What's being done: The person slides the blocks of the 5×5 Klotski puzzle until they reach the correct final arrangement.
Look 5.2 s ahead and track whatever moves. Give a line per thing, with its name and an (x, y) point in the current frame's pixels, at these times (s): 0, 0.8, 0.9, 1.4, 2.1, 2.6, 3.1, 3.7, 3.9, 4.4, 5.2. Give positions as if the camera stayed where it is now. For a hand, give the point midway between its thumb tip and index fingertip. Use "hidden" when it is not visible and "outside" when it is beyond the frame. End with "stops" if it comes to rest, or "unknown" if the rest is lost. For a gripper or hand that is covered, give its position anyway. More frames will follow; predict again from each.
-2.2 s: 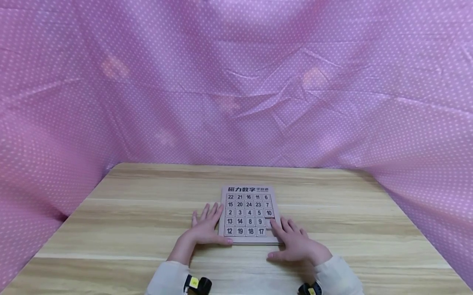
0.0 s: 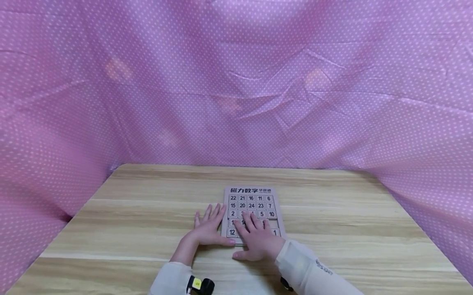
wooden number tile 1: (275, 233) (275, 233) (275, 233) (275, 233) (275, 233) (275, 233) (275, 233) (272, 235) (269, 234) (264, 233) (264, 233)
wooden number tile 13: (234, 223) (242, 224) stops
wooden number tile 14: (244, 223) hidden hidden hidden hidden hidden (254, 224) stops
wooden number tile 12: (232, 233) (232, 233) (232, 233) (232, 229) (233, 224) stops
wooden number tile 19: (244, 233) (244, 233) (244, 233) (244, 233) (244, 233) (244, 233) (244, 233) (240, 234) (237, 234) (233, 233) (233, 233)
wooden number tile 18: (255, 233) (255, 233) (255, 233) (255, 233) (255, 233) (255, 233) (255, 233) (251, 234) (248, 234) (244, 233) (244, 233)
wooden number tile 17: (265, 233) (265, 233) (265, 233) (265, 233) (265, 233) (265, 233) (265, 233) (261, 234) (259, 234) (254, 233) (254, 233)

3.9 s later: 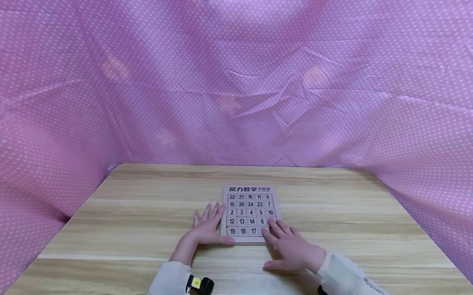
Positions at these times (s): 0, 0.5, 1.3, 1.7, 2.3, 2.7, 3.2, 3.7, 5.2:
wooden number tile 8: (262, 221) (262, 221) (262, 221) (262, 221) (262, 221) (262, 221) (266, 221) (270, 221) (271, 221)
wooden number tile 19: (234, 231) (230, 230) (230, 230) (230, 230) (230, 230) (230, 230) (230, 230) (230, 230) (231, 221)

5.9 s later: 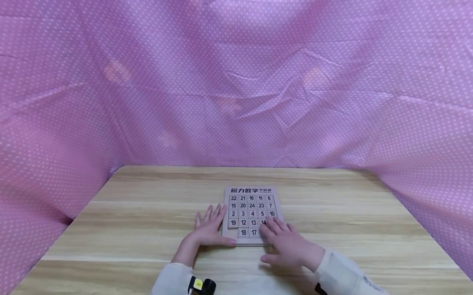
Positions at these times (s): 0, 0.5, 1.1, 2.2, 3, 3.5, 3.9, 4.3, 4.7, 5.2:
wooden number tile 1: hidden (265, 233) (258, 233) stops
wooden number tile 8: (274, 223) (274, 223) (274, 223) (274, 224) (275, 229) stops
wooden number tile 9: (275, 232) (275, 233) (268, 233) stops
wooden number tile 18: (244, 233) (244, 233) (237, 233) (233, 232) stops
wooden number tile 17: (254, 233) (254, 233) (248, 233) (244, 233) stops
right hand: (256, 240) (269, 245) (262, 246) (260, 245) unknown

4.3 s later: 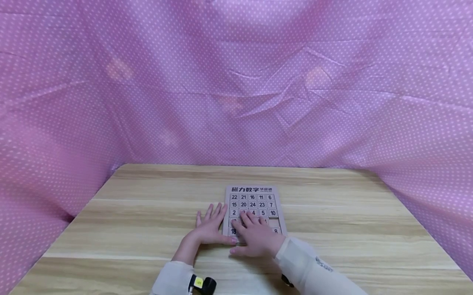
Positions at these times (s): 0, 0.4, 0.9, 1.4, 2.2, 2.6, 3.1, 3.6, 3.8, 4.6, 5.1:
wooden number tile 19: (233, 221) (233, 221) (238, 220) (242, 219) stops

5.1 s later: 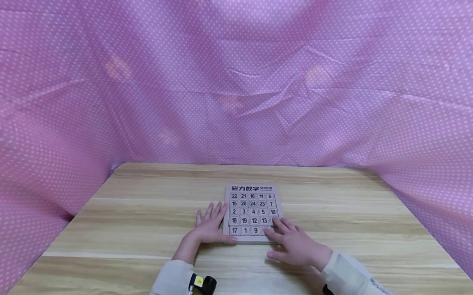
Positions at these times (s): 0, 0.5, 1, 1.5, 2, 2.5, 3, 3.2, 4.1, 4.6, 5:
right hand: (262, 240) (260, 239) (259, 238) (260, 246) (260, 250) (254, 241) unknown

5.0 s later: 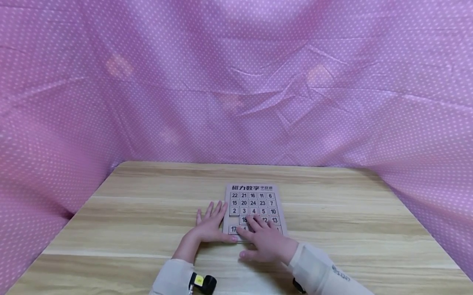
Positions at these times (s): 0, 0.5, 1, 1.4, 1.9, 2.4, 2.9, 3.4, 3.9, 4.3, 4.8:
wooden number tile 1: (245, 229) (245, 229) (245, 229) (245, 229) (245, 229) (239, 229) (234, 230) stops
wooden number tile 13: (274, 220) (274, 220) (274, 220) (274, 220) (274, 220) (274, 220) (274, 220) (272, 217) (277, 226) (276, 229) (276, 232)
wooden number tile 14: hidden hidden hidden hidden (276, 230) (270, 229) (265, 229) stops
wooden number tile 8: (266, 230) (266, 230) (266, 230) (266, 230) (266, 230) (259, 229) (255, 230) stops
wooden number tile 9: (255, 230) (255, 230) (255, 230) (255, 230) (255, 230) (249, 229) (244, 230) stops

